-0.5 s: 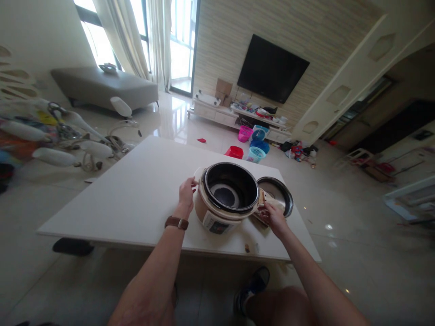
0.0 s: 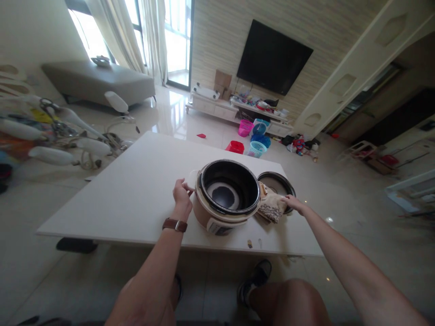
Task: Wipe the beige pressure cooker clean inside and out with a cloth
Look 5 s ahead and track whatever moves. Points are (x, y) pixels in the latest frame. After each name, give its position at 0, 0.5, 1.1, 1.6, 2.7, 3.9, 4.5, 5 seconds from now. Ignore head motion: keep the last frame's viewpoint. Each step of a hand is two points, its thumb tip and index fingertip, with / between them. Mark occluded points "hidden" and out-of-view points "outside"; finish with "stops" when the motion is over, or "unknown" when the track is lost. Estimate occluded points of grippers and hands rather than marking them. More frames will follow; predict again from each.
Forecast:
beige cloth: (273, 206) (271, 205) (274, 173) (212, 189) (219, 187) (220, 183) (229, 176) (240, 185)
left hand: (184, 180)/(185, 186) (185, 181)/(185, 187) (187, 182)/(187, 186) (187, 182)/(186, 187) (190, 180)/(188, 188) (198, 178)/(198, 172) (196, 180)/(200, 174) (195, 180)/(200, 175)
right hand: (281, 199)/(285, 198) (278, 199)/(278, 197) (285, 173)/(289, 167) (239, 182)/(239, 183) (222, 205)/(219, 205) (224, 200)/(213, 193) (232, 194)/(219, 186) (248, 200)/(235, 197)

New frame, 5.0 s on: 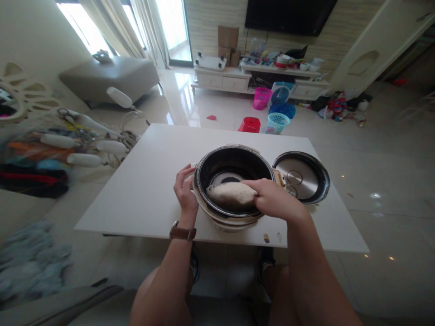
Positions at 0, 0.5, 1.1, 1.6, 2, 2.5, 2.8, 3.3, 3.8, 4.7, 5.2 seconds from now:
beige cloth: (232, 194) (210, 188) (221, 172) (227, 196) (222, 174) (222, 196) (223, 186) (211, 184) (230, 182) (233, 183) (214, 190)
right hand: (255, 199)/(238, 196) (224, 206)/(208, 197) (227, 192)/(215, 180) (248, 201)/(233, 200) (227, 191)/(217, 183) (233, 207)/(226, 209) (234, 192)/(224, 192) (219, 201)/(208, 198) (245, 183)/(236, 185) (252, 184)/(242, 184) (226, 206)/(213, 206)

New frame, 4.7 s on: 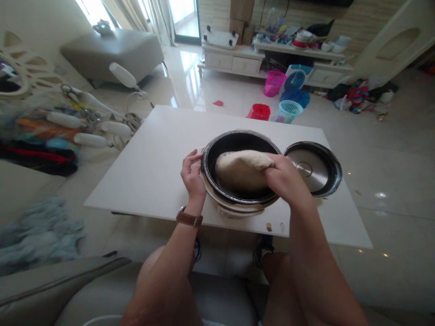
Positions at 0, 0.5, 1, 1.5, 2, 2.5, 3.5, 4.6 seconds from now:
beige cloth: (243, 169) (222, 175) (255, 156) (233, 180) (220, 161) (229, 181) (237, 180) (241, 168)
right hand: (264, 171)/(252, 171) (234, 192)/(220, 191) (270, 158)/(260, 155) (248, 187)/(243, 188) (227, 175)/(216, 168) (242, 193)/(236, 198) (256, 183)/(247, 185) (257, 167)/(251, 171)

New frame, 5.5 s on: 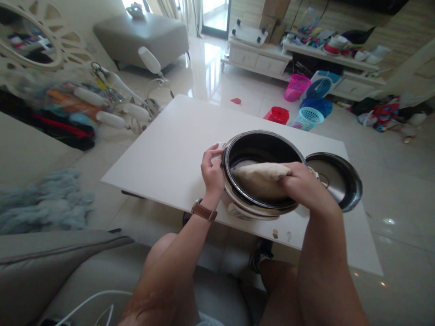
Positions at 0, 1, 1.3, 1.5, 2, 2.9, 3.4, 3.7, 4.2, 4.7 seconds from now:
beige cloth: (261, 177) (256, 187) (264, 161) (239, 158) (247, 178) (241, 170) (255, 181) (256, 163) (245, 179) (257, 172)
right hand: (280, 181)/(272, 183) (270, 193)/(259, 194) (275, 165)/(267, 163) (243, 170)/(234, 158) (256, 196)/(250, 201) (247, 187)/(237, 190) (271, 192)/(260, 186) (264, 178)/(251, 164) (255, 194)/(243, 194) (273, 179)/(262, 178)

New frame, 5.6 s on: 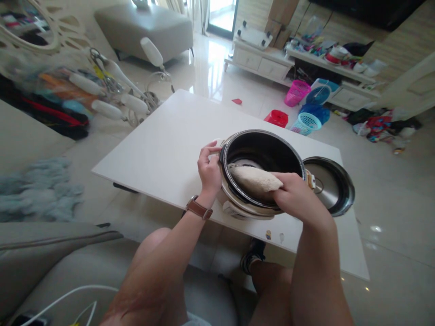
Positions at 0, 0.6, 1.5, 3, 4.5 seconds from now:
beige cloth: (256, 180) (239, 161) (252, 181) (244, 161) hidden
right hand: (272, 189)/(262, 191) (246, 177)/(235, 172) (268, 191)/(264, 200) (248, 176)/(237, 170) unknown

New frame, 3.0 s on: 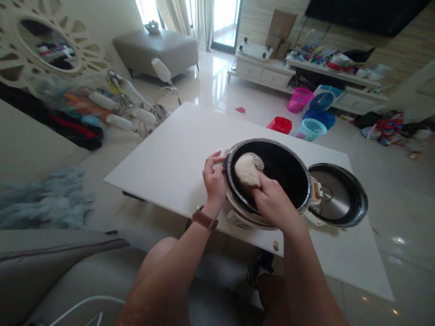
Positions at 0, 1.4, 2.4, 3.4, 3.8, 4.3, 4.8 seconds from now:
beige cloth: (249, 169) hidden (264, 188) (257, 195) (267, 169) (243, 174) (263, 183)

